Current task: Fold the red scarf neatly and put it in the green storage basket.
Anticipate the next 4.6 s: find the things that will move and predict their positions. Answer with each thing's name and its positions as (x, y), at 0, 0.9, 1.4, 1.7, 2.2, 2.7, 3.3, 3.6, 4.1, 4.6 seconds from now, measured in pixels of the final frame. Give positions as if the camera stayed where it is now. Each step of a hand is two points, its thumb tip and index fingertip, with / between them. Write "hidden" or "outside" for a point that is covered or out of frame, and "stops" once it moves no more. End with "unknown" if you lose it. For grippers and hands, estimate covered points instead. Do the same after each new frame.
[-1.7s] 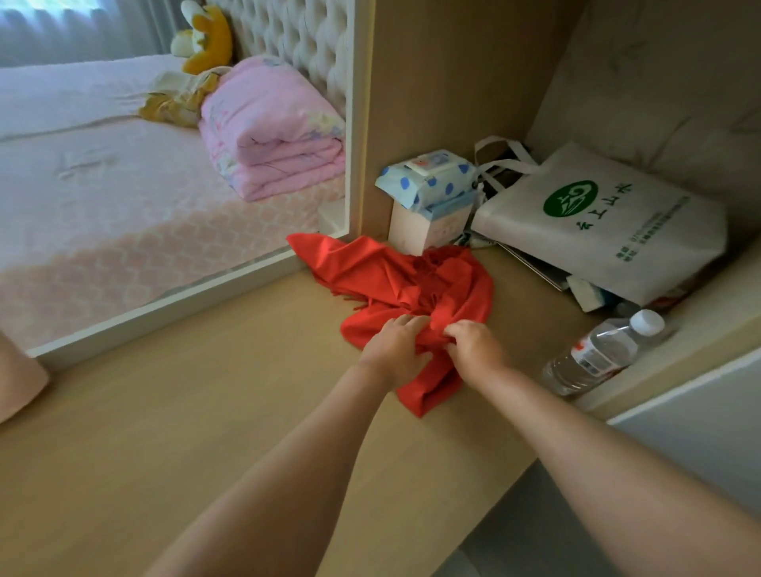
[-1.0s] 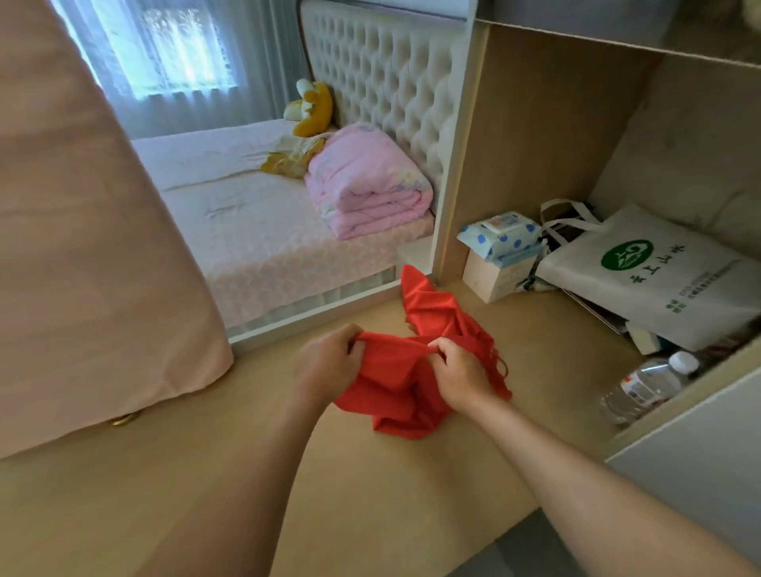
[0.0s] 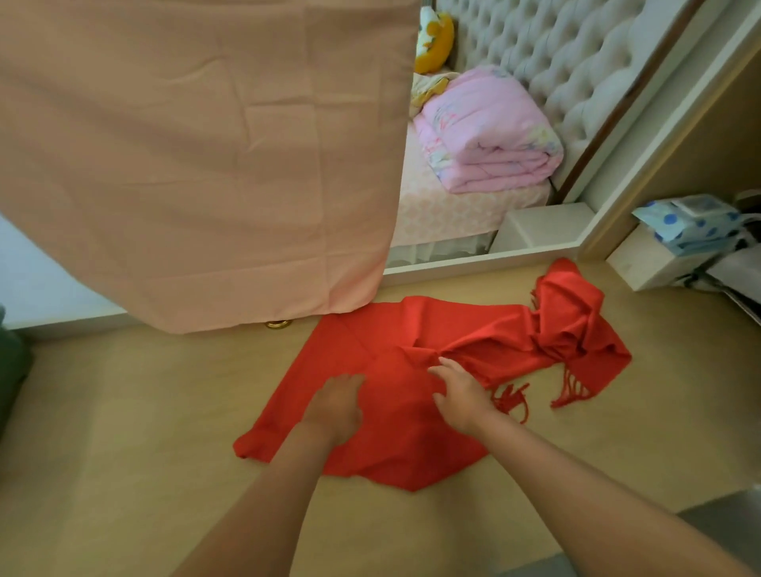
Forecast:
red fringed scarf: (428, 363) (419, 338) (348, 376) (314, 379) (329, 373) (323, 368) (331, 408) (345, 394) (307, 396) (296, 405)
left hand: (356, 407)/(362, 374) (297, 356)/(310, 345) (135, 378)/(156, 361) (37, 416)/(32, 380) (201, 463)/(212, 452) (181, 457)/(171, 413) (218, 420)/(228, 404) (201, 396)/(188, 366) (139, 473)/(128, 468) (42, 541)/(81, 518)
right hand: (437, 396)/(430, 370) (379, 366)/(376, 367) (224, 387)/(203, 357) (260, 415)/(251, 394) (293, 444)/(288, 426) (275, 417)/(287, 395) (290, 408)/(289, 401) (295, 405)/(304, 364) (204, 483)/(211, 441) (147, 507)/(156, 506)

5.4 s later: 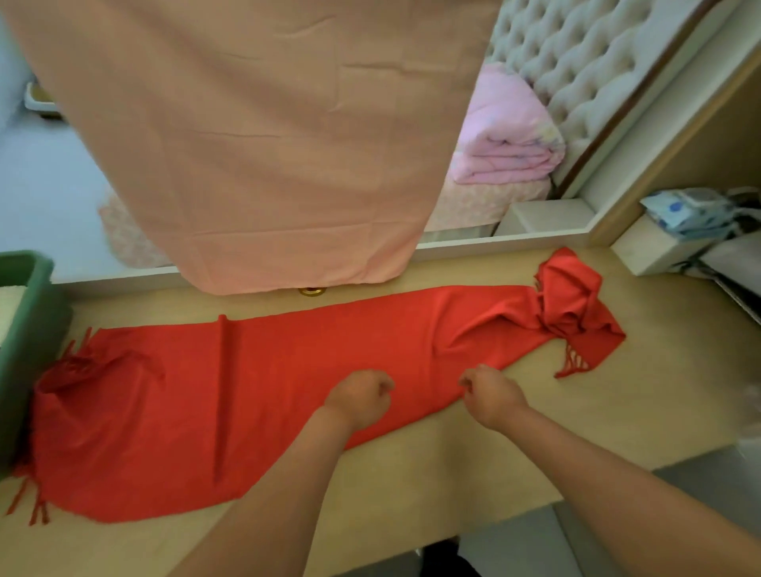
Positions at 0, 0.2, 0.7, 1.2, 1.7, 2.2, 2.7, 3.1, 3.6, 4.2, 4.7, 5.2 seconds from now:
red fringed scarf: (357, 363) (372, 362) (396, 350) (393, 370) (397, 376) (410, 367) (417, 360) (400, 368) (404, 362) (413, 356) (406, 358) (404, 355)
left hand: (384, 393)/(392, 386) (455, 396)/(457, 387) (457, 353)/(459, 357) (493, 402)/(496, 401) (530, 347)/(532, 349) (540, 326)/(539, 316) (535, 293)/(537, 282) (554, 346)/(557, 342) (589, 357)/(588, 365) (579, 340)/(562, 308) (569, 343)/(575, 347) (581, 317)/(576, 329)
right hand: (469, 390)/(459, 384) (506, 384)/(495, 366) (515, 332)/(517, 340) (562, 366)/(539, 364) (578, 341)/(574, 324) (621, 290)/(613, 292) (609, 305)/(594, 292) (607, 336)/(586, 321) (620, 324)/(607, 326) (612, 324)/(611, 309) (588, 330)/(580, 335) (637, 315)/(620, 320)

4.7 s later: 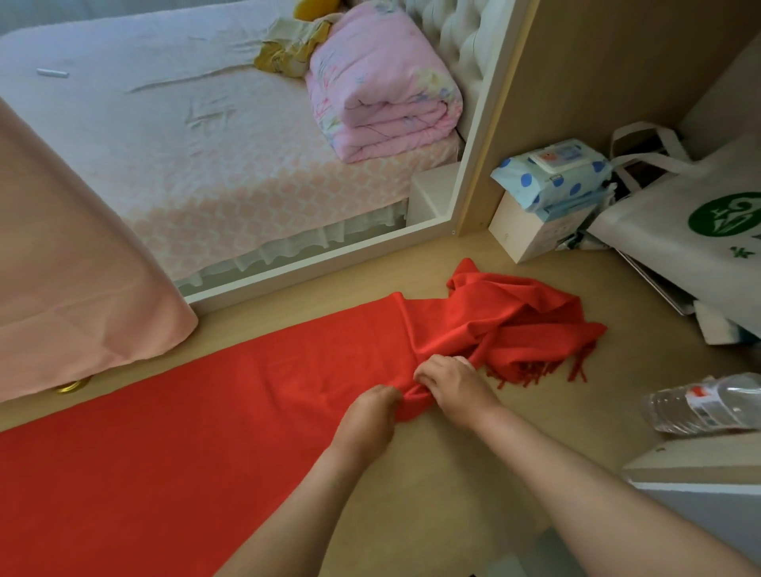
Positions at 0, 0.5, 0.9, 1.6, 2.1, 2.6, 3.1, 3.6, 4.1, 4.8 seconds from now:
red fringed scarf: (214, 443) (209, 439) (212, 444) (208, 450) (218, 437) (203, 460) (255, 433) (303, 416) (303, 416) (281, 424)
left hand: (393, 401)/(403, 403) (384, 378)/(374, 398) (424, 414)/(411, 438) (393, 344)/(390, 334) (401, 332)/(411, 309) (379, 406)/(365, 365) (199, 503)/(192, 471) outside/(7, 565) outside outside
right hand: (421, 376)/(416, 381) (475, 349)/(459, 355) (483, 387)/(475, 396) (494, 300)/(497, 303) (452, 370)/(433, 336) (399, 397)/(388, 356) (236, 490)/(221, 447) (110, 545)/(134, 507) outside outside

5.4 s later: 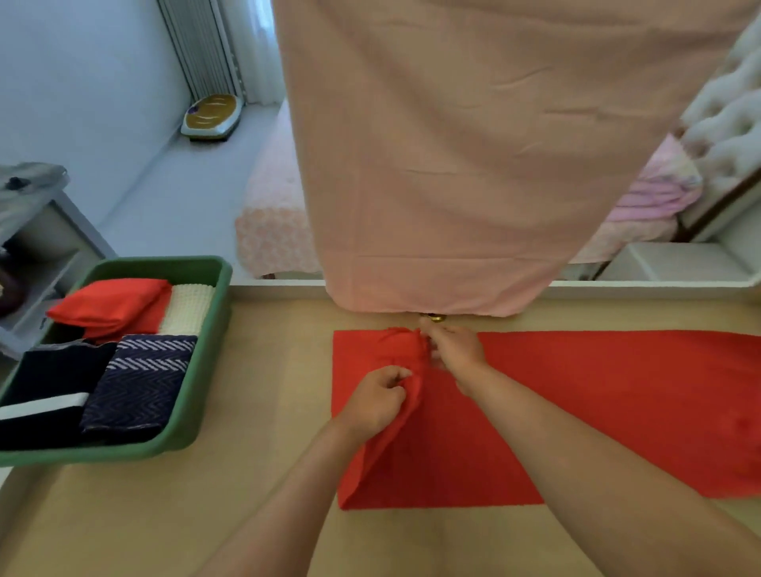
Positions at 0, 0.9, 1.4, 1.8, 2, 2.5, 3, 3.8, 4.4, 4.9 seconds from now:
red fringed scarf: (571, 416) (609, 424) (583, 420) (521, 432) (518, 431) (524, 437) (524, 426) (526, 409) (529, 415) (530, 425)
left hand: (394, 396)/(418, 385) (565, 399)/(570, 384) (468, 410)/(450, 376) (383, 395)/(365, 393) (405, 384)/(393, 362) (401, 383)/(391, 354) (454, 431)/(443, 393) (547, 498)/(537, 472) (512, 406)/(516, 404) (489, 345)/(493, 337)
right hand: (417, 324)/(420, 341) (619, 385)/(603, 359) (535, 421)/(518, 391) (454, 412)/(439, 398) (449, 379)/(439, 360) (500, 389)/(487, 361) (538, 462)/(555, 457) (577, 475)/(566, 468) (556, 385)/(539, 385) (507, 353)/(506, 355)

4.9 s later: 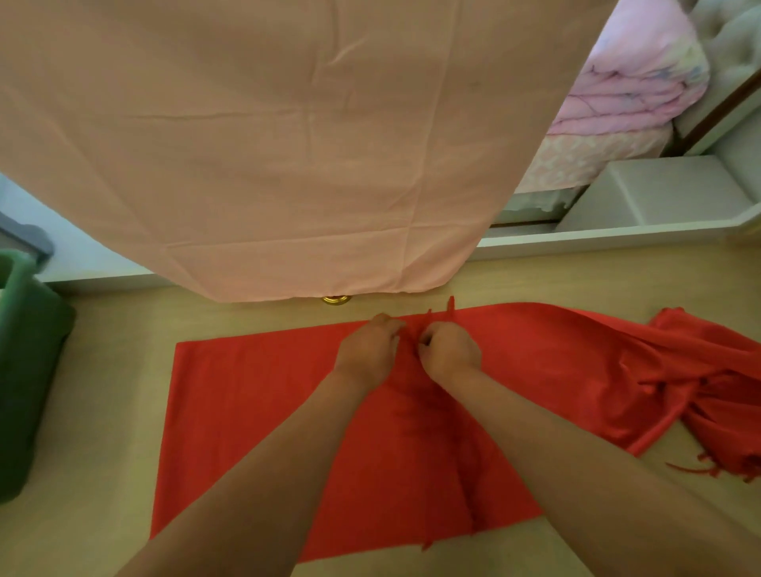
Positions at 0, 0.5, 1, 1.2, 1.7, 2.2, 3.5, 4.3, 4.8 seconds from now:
red fringed scarf: (458, 410) (461, 412) (460, 413) (464, 412) (434, 413) (434, 413) (335, 429) (353, 432) (354, 430)
left hand: (394, 337)/(404, 322) (407, 314)/(413, 310) (394, 348)/(405, 331) (400, 367)/(401, 337) (346, 437)/(338, 406) (264, 496)/(235, 438) (607, 416)/(624, 385) (593, 396)/(598, 381) (593, 432)/(606, 435)
right hand: (421, 342)/(421, 343) (409, 333)/(417, 311) (444, 338)/(439, 319) (421, 361)/(414, 341) (388, 426)/(383, 380) (292, 515)/(294, 436) (662, 429)/(666, 384) (611, 433)/(616, 409) outside/(744, 394)

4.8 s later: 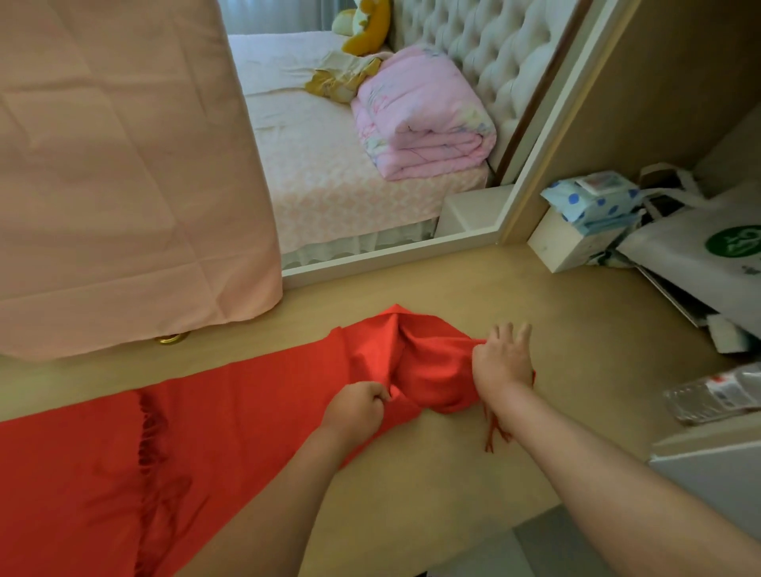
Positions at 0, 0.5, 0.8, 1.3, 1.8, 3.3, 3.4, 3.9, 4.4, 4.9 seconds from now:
red fringed scarf: (190, 458) (195, 466) (202, 472) (223, 467) (215, 471) (306, 411) (311, 412) (237, 452) (153, 487) (173, 481)
left hand: (373, 401)/(390, 403) (378, 431)/(391, 411) (400, 422)/(403, 412) (447, 444)/(442, 423) (448, 435)/(451, 435) (526, 354)/(545, 326) (526, 350)/(541, 335) (427, 364)/(428, 355) (244, 458)/(265, 437) (328, 402)/(334, 377)
right hand: (490, 351)/(485, 348) (455, 413)/(434, 397) (479, 398)/(459, 391) (531, 362)/(525, 372) (486, 417)/(471, 393) (539, 365)/(537, 359) (542, 364)/(542, 354) (482, 369)/(451, 349) (326, 446)/(311, 423) (360, 381)/(367, 359)

